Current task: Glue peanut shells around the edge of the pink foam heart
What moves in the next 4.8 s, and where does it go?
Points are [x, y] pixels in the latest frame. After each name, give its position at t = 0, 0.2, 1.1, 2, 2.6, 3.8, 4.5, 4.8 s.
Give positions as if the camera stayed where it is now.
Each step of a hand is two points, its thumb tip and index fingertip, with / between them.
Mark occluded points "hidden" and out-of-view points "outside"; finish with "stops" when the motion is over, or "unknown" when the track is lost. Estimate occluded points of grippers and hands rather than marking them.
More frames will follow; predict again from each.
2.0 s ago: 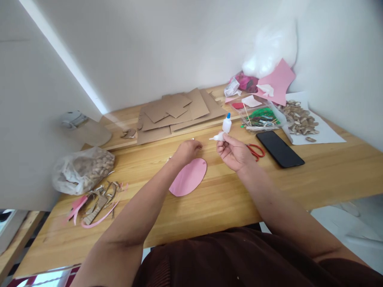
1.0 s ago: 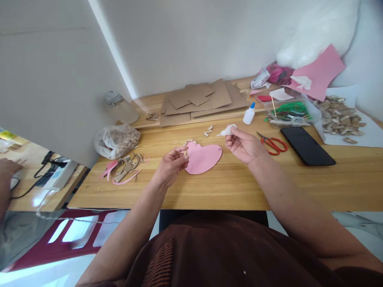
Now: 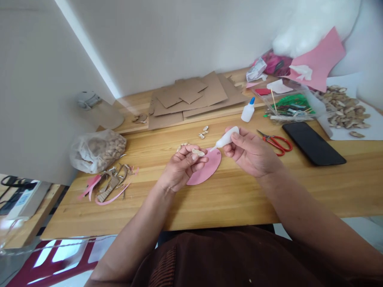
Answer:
small white squeeze glue bottle: [228, 137] [226, 138] [221, 143] [219, 145] [219, 145] [218, 146] stops
tan peanut shell half: [198, 153] [199, 154] [201, 158] stops
right hand: [231, 135]/[228, 134] [230, 136]/[226, 134] [220, 145]/[219, 140] [218, 147]/[218, 141] [219, 148]/[218, 140] [217, 149]/[217, 142] [213, 152]/[215, 146] [213, 152]/[214, 147]

